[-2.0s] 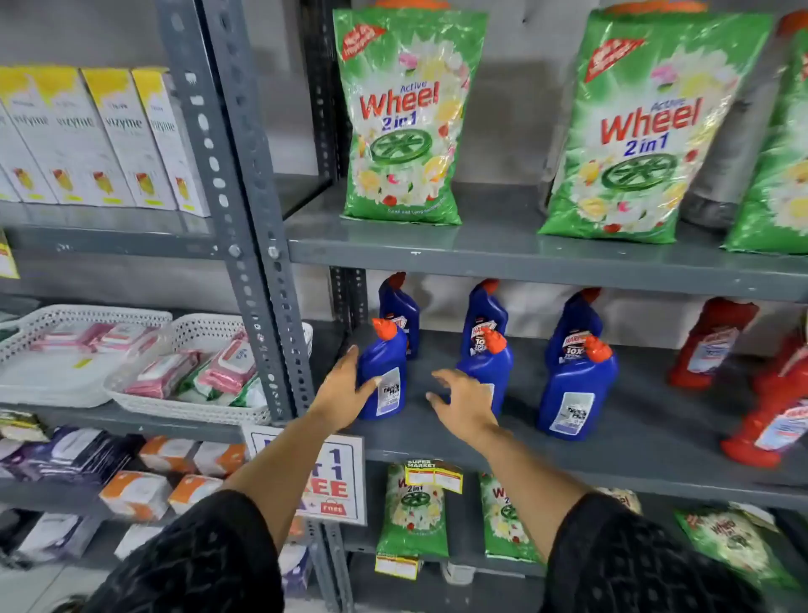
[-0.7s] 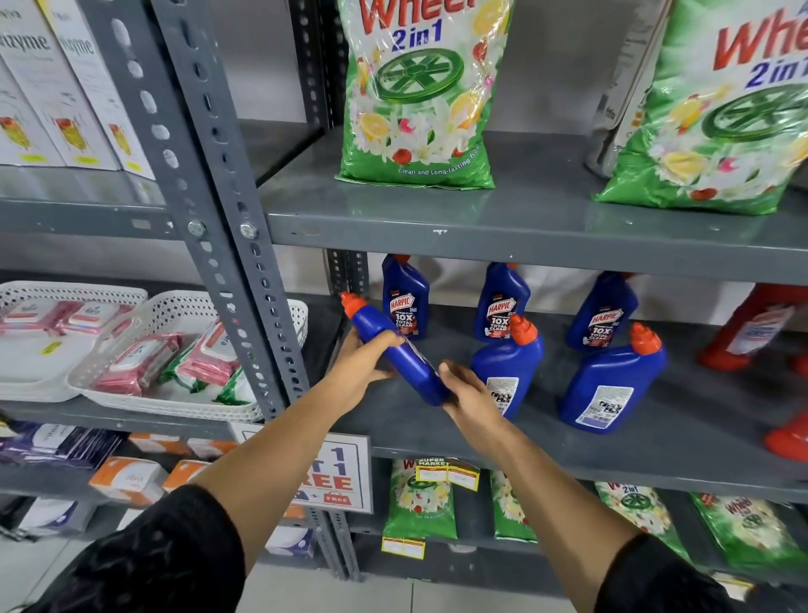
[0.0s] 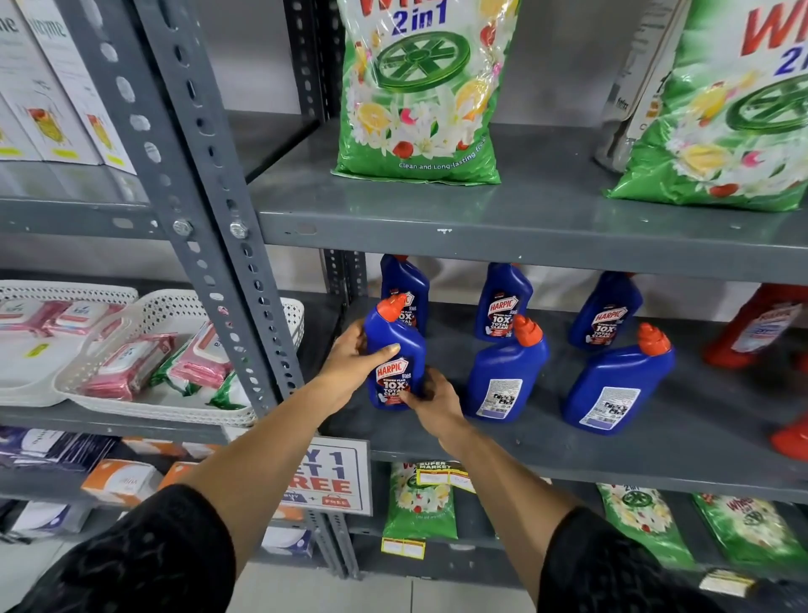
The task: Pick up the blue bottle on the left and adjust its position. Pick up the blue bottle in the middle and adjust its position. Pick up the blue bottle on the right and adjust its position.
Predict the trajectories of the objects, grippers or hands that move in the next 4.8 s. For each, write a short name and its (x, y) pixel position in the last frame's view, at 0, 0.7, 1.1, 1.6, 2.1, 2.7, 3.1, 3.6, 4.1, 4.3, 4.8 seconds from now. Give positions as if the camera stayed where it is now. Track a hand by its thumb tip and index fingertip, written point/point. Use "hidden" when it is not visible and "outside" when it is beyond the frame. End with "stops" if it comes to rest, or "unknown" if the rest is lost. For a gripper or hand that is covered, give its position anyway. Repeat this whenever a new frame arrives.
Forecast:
blue Harpic bottle with orange cap: (505, 373) (505, 373) (506, 370) (514, 349) (493, 355) (492, 359) (499, 358) stops
blue Harpic bottle with orange cap: (619, 382) (619, 382) (619, 382) (619, 382) (619, 382) (619, 382) (619, 382) (617, 381) (622, 372) (634, 369) (606, 371)
left hand: (398, 350)/(386, 324) (430, 333)/(412, 275) (515, 373)/(501, 340) (507, 333)/(508, 311) (502, 330)/(488, 319) (493, 357)/(478, 328) (512, 341)/(496, 284) (618, 376)/(580, 338) (619, 360)/(606, 347) (625, 360)/(612, 347) (629, 352)/(604, 340)
right hand: (399, 393)/(411, 372) (469, 413)/(478, 419) (503, 404)/(514, 389) (545, 366)/(506, 387) (501, 383)/(489, 384) (481, 393)/(494, 377) (553, 412)/(561, 415) (607, 422)/(617, 393) (667, 387)/(624, 404) (659, 392)/(604, 413) (626, 403)/(612, 396)

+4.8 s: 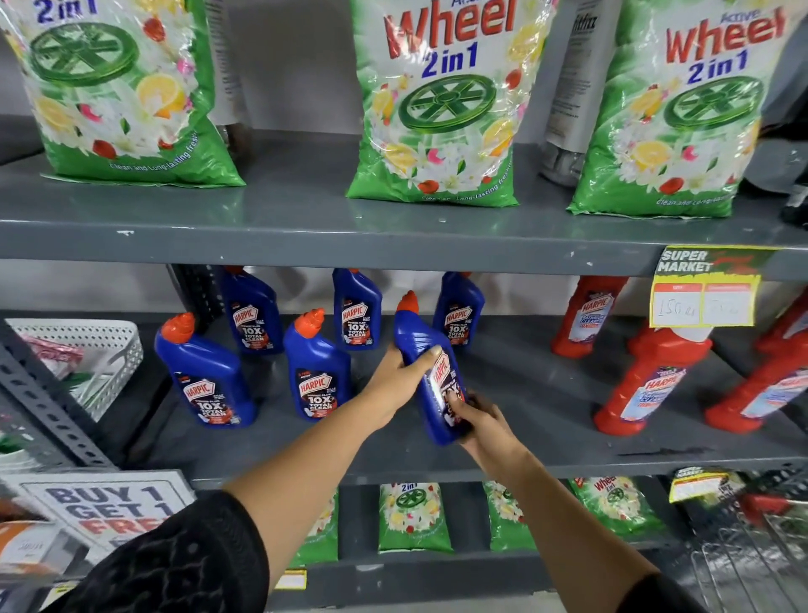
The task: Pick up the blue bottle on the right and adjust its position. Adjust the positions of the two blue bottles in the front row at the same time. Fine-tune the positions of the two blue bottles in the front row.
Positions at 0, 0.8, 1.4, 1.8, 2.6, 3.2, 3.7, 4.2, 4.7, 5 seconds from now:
blue Harpic bottle with orange cap: (318, 368) (318, 368) (319, 368) (355, 390) (360, 398) stops
blue Harpic bottle with orange cap: (431, 370) (443, 371) (442, 371) (468, 388) (482, 395) stops
left hand: (440, 350)/(427, 340) (398, 360)/(401, 332) (332, 416)/(313, 381) (357, 439)/(345, 402) (361, 447)/(348, 409) (362, 448)/(348, 410) (362, 448)/(346, 410) (242, 438)/(246, 415) (209, 428)/(180, 368) (210, 419)/(205, 379)
right hand: (447, 399)/(443, 395) (440, 410)/(451, 374) (431, 411)/(442, 383) (462, 432)/(468, 404) (477, 440)/(479, 412) (479, 442)/(481, 414) (482, 445)/(485, 411) (477, 432)/(520, 399) (336, 434)/(388, 375) (342, 429)/(370, 383)

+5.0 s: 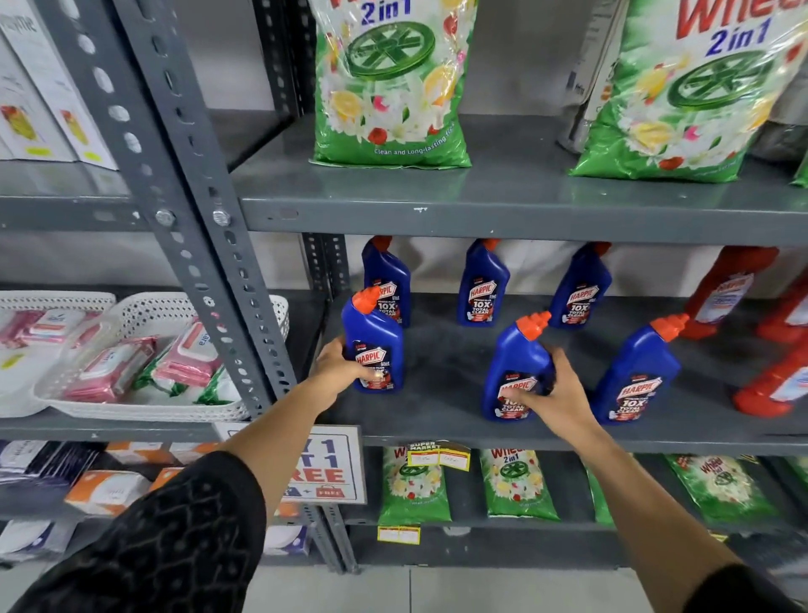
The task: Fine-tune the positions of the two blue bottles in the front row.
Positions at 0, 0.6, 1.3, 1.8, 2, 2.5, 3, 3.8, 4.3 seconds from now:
blue Harpic bottle with orange cap: (374, 343) (377, 368) (385, 370) (399, 372) stops
left hand: (380, 383)/(366, 348) (380, 408)/(369, 375) (390, 409)/(379, 376) (405, 410)/(395, 379) (408, 409)/(397, 376) (408, 409)/(396, 377) (404, 412)/(392, 382) (407, 413)/(392, 382) (402, 412)/(366, 370)
right hand: (506, 396)/(529, 355) (508, 395)/(529, 355) (515, 417)/(528, 377) (516, 415)/(527, 375) (518, 416)/(527, 377) (517, 415)/(526, 374) (513, 418)/(520, 383) (515, 420)/(520, 386) (533, 446)/(548, 381)

